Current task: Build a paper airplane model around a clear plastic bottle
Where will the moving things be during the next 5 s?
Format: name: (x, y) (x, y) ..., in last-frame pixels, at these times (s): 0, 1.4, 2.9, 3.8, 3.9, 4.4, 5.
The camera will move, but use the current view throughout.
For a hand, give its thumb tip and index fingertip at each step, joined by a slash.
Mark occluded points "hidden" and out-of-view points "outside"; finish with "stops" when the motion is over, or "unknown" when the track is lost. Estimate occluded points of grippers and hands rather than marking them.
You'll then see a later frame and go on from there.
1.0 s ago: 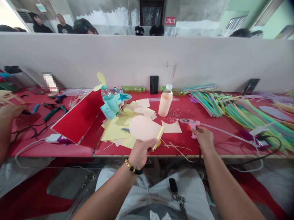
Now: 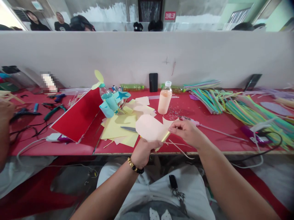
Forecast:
peach paper wing with yellow straw edge: (152, 128) (180, 128) (177, 133) stops
left hand: (163, 143)/(160, 133) (179, 146)/(176, 142) (170, 142)/(172, 146) (170, 143)/(172, 146) (170, 143)/(171, 146) (170, 143)/(172, 146) (169, 145)/(174, 145)
right hand: (168, 129)/(172, 134) (185, 143)/(180, 145) (183, 143)/(180, 146) (183, 143)/(179, 146) (183, 143)/(179, 146) (182, 141)/(180, 143) (183, 134)/(184, 128)

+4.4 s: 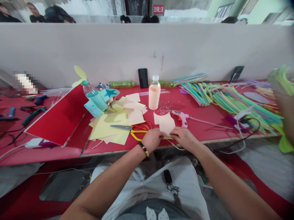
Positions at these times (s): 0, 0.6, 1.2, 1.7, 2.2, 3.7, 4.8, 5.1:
peach paper wing with yellow straw edge: (167, 126) (167, 127) (164, 127) (166, 121) (165, 121) (159, 118) stops
blue bottle airplane with yellow propeller: (96, 100) (96, 100) (96, 100) (96, 100) (96, 100) (102, 98) stops
left hand: (161, 137)/(163, 140) (160, 139)/(165, 139) (159, 139)/(165, 140) (158, 136)/(160, 133) (134, 126)/(135, 125) (103, 101)/(99, 90) (102, 100)/(93, 87) (101, 99)/(89, 85)
right hand: (172, 134)/(170, 136) (174, 128)/(174, 122) (173, 127)/(173, 121) (175, 123)/(175, 118) (175, 122)/(175, 117) (154, 105)/(160, 95) (144, 117)/(141, 116) (144, 123)/(141, 122)

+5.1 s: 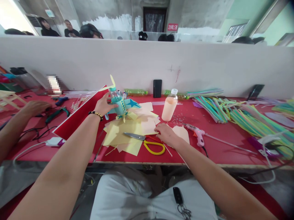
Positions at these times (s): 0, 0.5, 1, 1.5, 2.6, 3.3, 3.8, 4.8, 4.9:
peach paper wing with yellow straw edge: (148, 127) (146, 123) (127, 117) (122, 116) (124, 116) (128, 115) (170, 128) (187, 123) (187, 123)
left hand: (118, 106)/(110, 92) (116, 107)/(112, 95) (115, 107)/(113, 99) (116, 107)/(113, 103) (116, 108)/(115, 103) (112, 102)/(113, 100) (113, 100)/(111, 97) (170, 114)/(164, 100) (170, 112)/(165, 102)
right hand: (158, 134)/(155, 133) (156, 126)/(152, 126) (131, 106)/(131, 106) (129, 104)/(130, 103) (127, 102)/(126, 101) (137, 105)/(138, 101) (177, 118)/(179, 116) (184, 110)/(184, 109) (185, 111)/(184, 109)

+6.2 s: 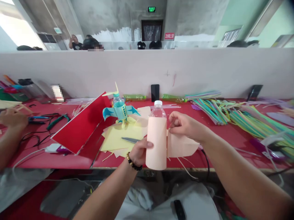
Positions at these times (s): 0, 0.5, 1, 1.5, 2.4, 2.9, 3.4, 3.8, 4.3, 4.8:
peach paper wing with yellow straw edge: (182, 145) (182, 166) (178, 160) (179, 163) (177, 156) (178, 161) (188, 164) (189, 164) (183, 162) (181, 162)
clear bottle wrapped in peach paper: (157, 139) (156, 163) (152, 167) (154, 172) (158, 173) (157, 176) stops
left hand: (153, 146)/(163, 138) (151, 171)/(162, 159) (146, 175)/(160, 160) (152, 183)/(160, 163) (157, 187)/(164, 168) (153, 183)/(163, 161) unknown
right hand: (170, 130)/(171, 123) (167, 148)/(167, 140) (185, 158)/(186, 154) (173, 193)/(171, 171) (169, 199)/(169, 175) (173, 202)/(170, 177) (176, 187)/(173, 186) (177, 187)/(173, 185) (178, 183)/(176, 187) (178, 182)/(178, 191)

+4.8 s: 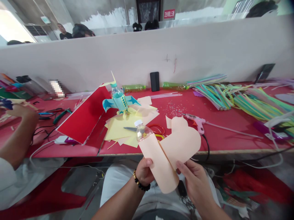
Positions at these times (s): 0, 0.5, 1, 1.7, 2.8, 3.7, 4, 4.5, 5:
pink hot glue gun: (199, 122) (199, 122) (199, 122) (199, 122) (199, 122) (199, 122) (199, 121) (208, 122) (201, 144)
peach paper wing with yellow straw edge: (181, 145) (179, 144) (182, 144) (184, 143) (183, 143) (171, 136) (167, 140) (169, 140) (165, 141)
clear bottle wrapped in peach paper: (158, 159) (157, 158) (158, 158) (159, 161) (159, 160) (155, 156) (154, 158) (150, 160) (150, 159)
left hand: (152, 162)/(164, 146) (151, 159)/(163, 149) (153, 161)/(164, 149) (155, 165)/(165, 147) (157, 165)/(166, 146) (151, 158)/(160, 143) (150, 161)/(161, 152) (144, 163)/(158, 147) (145, 162)/(156, 148)
right hand: (178, 163)/(177, 171) (176, 162)/(174, 166) (173, 162)/(170, 157) (172, 159)/(170, 154) (173, 158)/(169, 153) (189, 148)/(188, 152) (197, 126)/(202, 128) (204, 130)/(205, 131) (196, 157)/(196, 153)

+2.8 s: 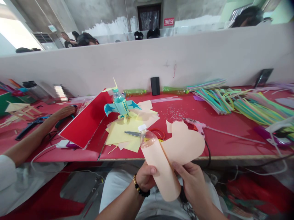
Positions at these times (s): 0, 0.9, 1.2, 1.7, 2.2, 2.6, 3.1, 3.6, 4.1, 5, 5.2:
pink hot glue gun: (199, 126) (199, 126) (199, 126) (209, 127) (202, 150) (190, 157) (179, 160) (177, 159) (176, 162) (177, 168) (176, 169)
peach paper wing with yellow straw edge: (184, 148) (171, 141) (167, 145) (169, 145) (165, 146) (166, 145) (163, 143) stops
clear bottle wrapped in peach paper: (160, 166) (155, 162) (154, 164) (150, 166) (150, 165) (151, 166) (150, 165) (150, 166) (150, 167) (150, 169) (150, 169)
left hand: (157, 171)/(166, 151) (152, 163)/(160, 148) (150, 167)/(161, 157) (145, 168)/(158, 153) (145, 168)/(156, 153) (147, 168)/(156, 153) (149, 168)/(155, 156) (147, 170)/(154, 158) (148, 172)/(155, 158) (147, 181)/(156, 160) (146, 181)/(156, 161)
right hand: (173, 164)/(170, 158) (189, 153)/(188, 158) (197, 130)/(203, 133) (205, 135)/(206, 136) (197, 163)/(197, 159) (188, 171)/(186, 167) (182, 177)/(177, 164) (180, 175)/(176, 165) (181, 177)/(177, 157) (186, 180)/(181, 157) (184, 180)/(180, 156)

